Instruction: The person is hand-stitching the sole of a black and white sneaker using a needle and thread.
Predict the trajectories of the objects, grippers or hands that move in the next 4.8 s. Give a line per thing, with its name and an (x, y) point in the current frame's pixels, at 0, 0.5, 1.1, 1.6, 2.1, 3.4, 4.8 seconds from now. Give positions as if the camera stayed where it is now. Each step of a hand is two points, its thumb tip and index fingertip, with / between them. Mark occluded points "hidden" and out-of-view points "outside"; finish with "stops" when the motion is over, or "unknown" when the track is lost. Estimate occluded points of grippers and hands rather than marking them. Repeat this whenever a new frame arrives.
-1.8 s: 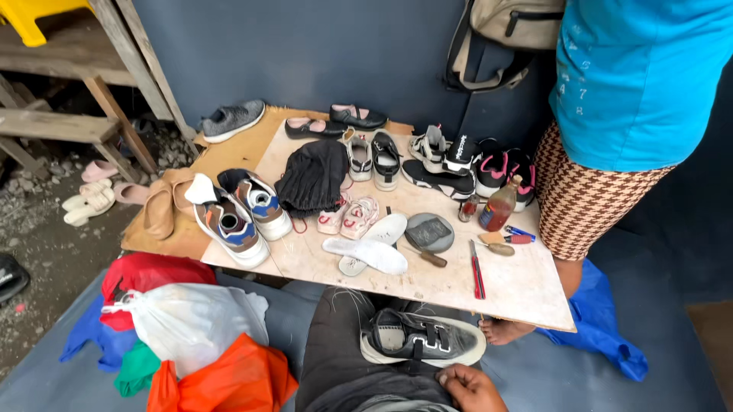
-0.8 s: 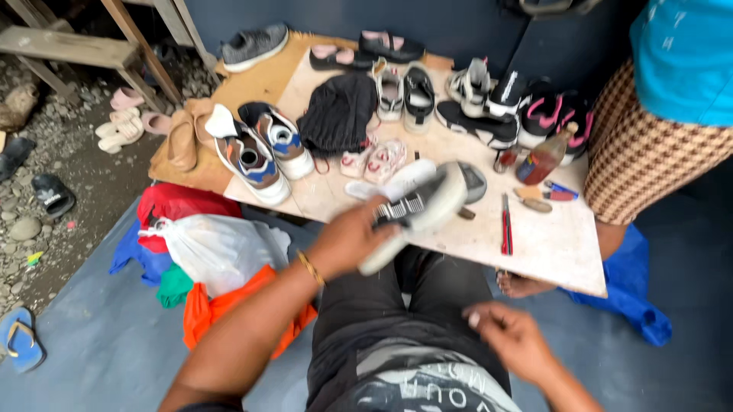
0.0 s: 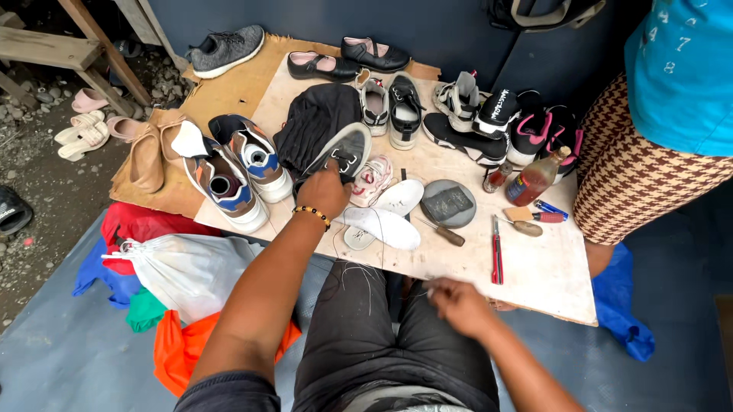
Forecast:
black and white sneaker: (339, 160) (333, 170) (333, 170) (333, 170) (333, 170) (330, 168) (368, 264)
stitching awl with dark wooden handle: (442, 232) (442, 232) (442, 232) (442, 232) (442, 232) (442, 231) (453, 286)
left hand: (348, 183)/(334, 174) (372, 283)/(374, 264) (333, 297)/(331, 286) (368, 308)/(374, 290) (380, 318)/(383, 296) (332, 199)/(327, 186) (363, 311)/(360, 301)
right hand: (433, 289)/(427, 286) (438, 300)/(434, 296) (487, 274)/(474, 253) (602, 263)/(619, 264) unknown

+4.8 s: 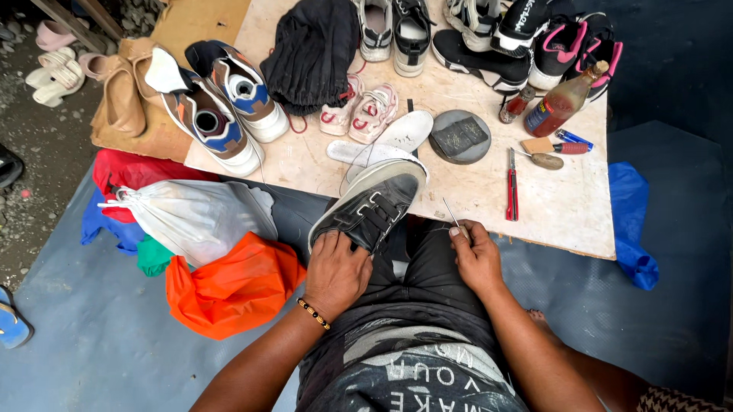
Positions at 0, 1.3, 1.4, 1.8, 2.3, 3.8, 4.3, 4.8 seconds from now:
black and white sneaker: (371, 208) (345, 191) (345, 190) (343, 191) (376, 200) (419, 238) (437, 254) (441, 253)
stitching awl with dark wooden handle: (462, 229) (459, 228) (459, 228) (457, 229) (459, 227) (482, 224) (501, 239) (514, 237)
thin black thread: (357, 160) (357, 160) (357, 160) (357, 160) (357, 160) (357, 160) (357, 160) (359, 187)
left hand: (367, 258)/(364, 247) (346, 234)/(338, 226) (345, 235)/(337, 224) (345, 236)/(336, 225) (359, 243)/(353, 244) (394, 261)/(395, 257) (394, 275)/(391, 269) (344, 231)/(341, 227)
right hand: (455, 232)/(456, 226) (453, 231)/(455, 225) (453, 231)/(455, 226) (453, 231)/(454, 226) (455, 230)/(455, 225) (483, 228)/(470, 207) (475, 244)/(482, 220) (490, 240)/(496, 218)

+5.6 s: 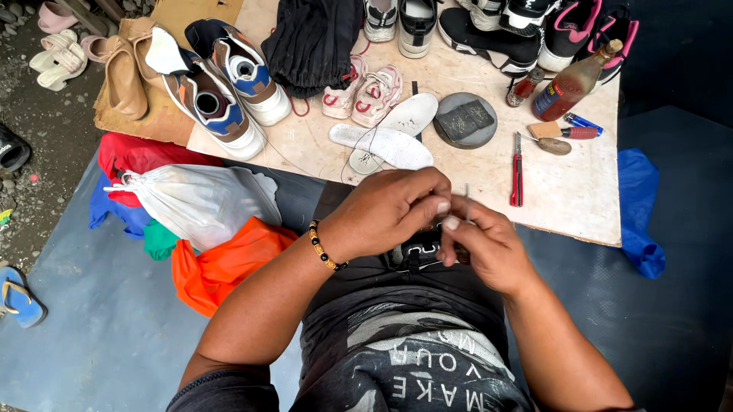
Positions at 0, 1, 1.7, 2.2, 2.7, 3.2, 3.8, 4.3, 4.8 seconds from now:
stitching awl with dark wooden handle: (466, 215) (489, 231) (495, 231) (499, 222) (482, 244) (458, 242) (491, 243) (467, 240) (526, 240)
thin black thread: (369, 154) (380, 189) (445, 199) (467, 202) (422, 204) (449, 237) (420, 232) (451, 245) (449, 205)
left hand: (435, 196)/(439, 192) (456, 245)/(474, 207) (376, 191)/(386, 174) (417, 208)/(432, 196) (354, 161)/(360, 150) (424, 237)/(436, 212) (369, 210)/(373, 211) (434, 246)/(446, 210) (360, 183)/(369, 173)
right hand: (451, 225)/(438, 199) (459, 230)/(453, 229) (464, 228)/(459, 227) (465, 219)/(460, 204) (453, 243)/(442, 242) (434, 246)/(428, 255) (460, 244)/(455, 247) (439, 240)/(436, 246) (502, 230)/(496, 235)

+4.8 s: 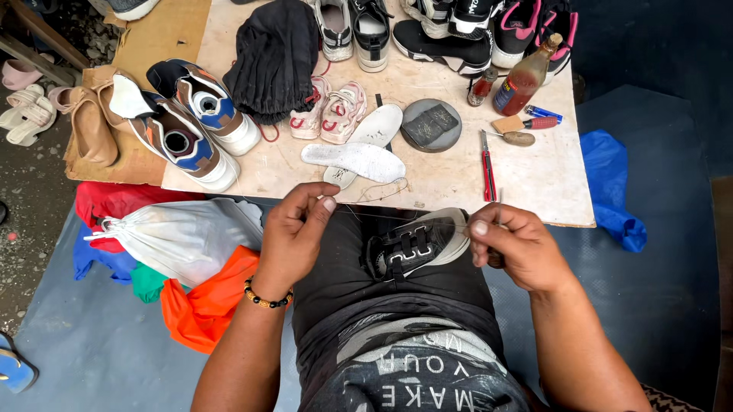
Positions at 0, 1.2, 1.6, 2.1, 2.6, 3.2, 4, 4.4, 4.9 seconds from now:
stitching awl with dark wooden handle: (496, 235) (474, 161) (427, 258) (420, 262) (555, 242) (475, 255) (521, 248) (488, 230) (476, 238)
thin black thread: (401, 216) (370, 200) (357, 230) (377, 257) (349, 215) (418, 259) (389, 231) (387, 240) (323, 222)
left hand: (329, 202)/(337, 190) (127, 406)/(190, 357) (229, 206)/(267, 206) (317, 238)/(359, 216) (166, 182)/(174, 192) (395, 263)/(406, 236) (331, 223)/(332, 225) (376, 245)/(385, 237) (434, 266)/(428, 219)
right hand: (472, 228)/(468, 233) (450, 157)/(453, 153) (401, 270)/(388, 268) (393, 272)/(374, 233) (534, 236)/(513, 237) (443, 256)/(441, 264) (493, 249)/(493, 263) (457, 236)/(472, 201) (447, 248)/(456, 215)

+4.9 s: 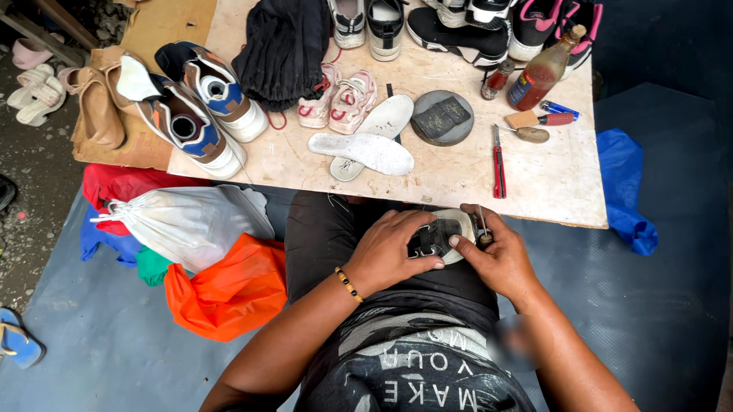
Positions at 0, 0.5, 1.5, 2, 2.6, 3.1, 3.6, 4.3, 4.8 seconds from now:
black and white sneaker: (433, 238) (441, 221) (451, 243) (444, 251) (447, 256) (448, 249) (467, 233) (459, 240) (454, 243)
stitching awl with dark wooden handle: (484, 235) (493, 253) (503, 269) (503, 271) (503, 272) (500, 269) (508, 276) (505, 300) (500, 301)
thin black thread: (332, 214) (269, 194) stops
left hand: (440, 262)/(436, 214) (447, 265)/(455, 213) (463, 279)/(469, 232) (464, 281)/(469, 231) (463, 282)/(470, 232) (464, 287)/(471, 232) (470, 277)/(477, 237) (453, 304)/(461, 259) (454, 305)/(459, 266)
right hand: (454, 244)/(465, 210) (464, 258)/(473, 223) (482, 266)/(481, 239) (480, 268)/(481, 238) (480, 268)/(482, 239) (476, 271)/(479, 241) (503, 276)/(486, 274) (497, 304)/(484, 279) (493, 304)/(479, 281)

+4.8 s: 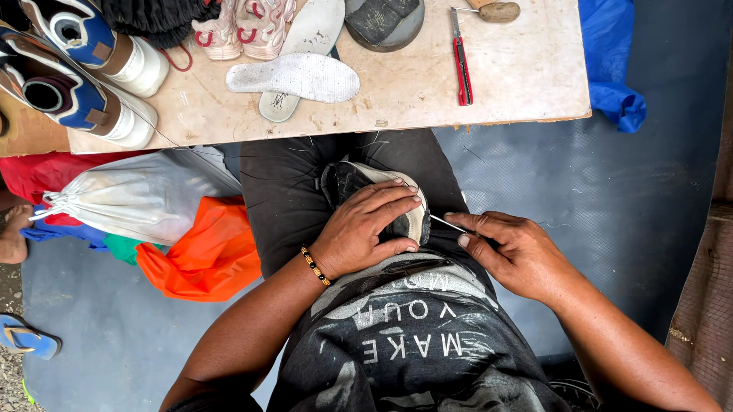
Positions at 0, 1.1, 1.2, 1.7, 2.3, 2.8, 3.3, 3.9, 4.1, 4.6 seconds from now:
stitching awl with dark wooden handle: (467, 233) (454, 220) (453, 221) (465, 218) (464, 220) (451, 219) (464, 214) (449, 216) (443, 215) (459, 188)
thin black thread: (200, 158) (200, 158) (200, 158) (200, 158) (200, 158) (200, 158) (200, 158) (200, 158) (200, 158) (243, 157)
left hand: (418, 246)/(418, 202) (426, 248)/(425, 204) (426, 247)/(426, 205) (428, 244)/(428, 202) (422, 240)/(422, 197) (424, 246)/(426, 204) (423, 243)/(425, 198) (424, 246)/(426, 204) (423, 243)/(426, 203) (414, 176)/(418, 150)
right hand: (460, 238)/(443, 215) (467, 234)/(452, 221) (465, 233)/(453, 222) (469, 226)/(445, 212) (463, 225)/(445, 208) (456, 226)/(444, 219) (460, 216)/(445, 205) (453, 224)/(455, 225) (445, 220)/(451, 221) (453, 191)/(443, 186)

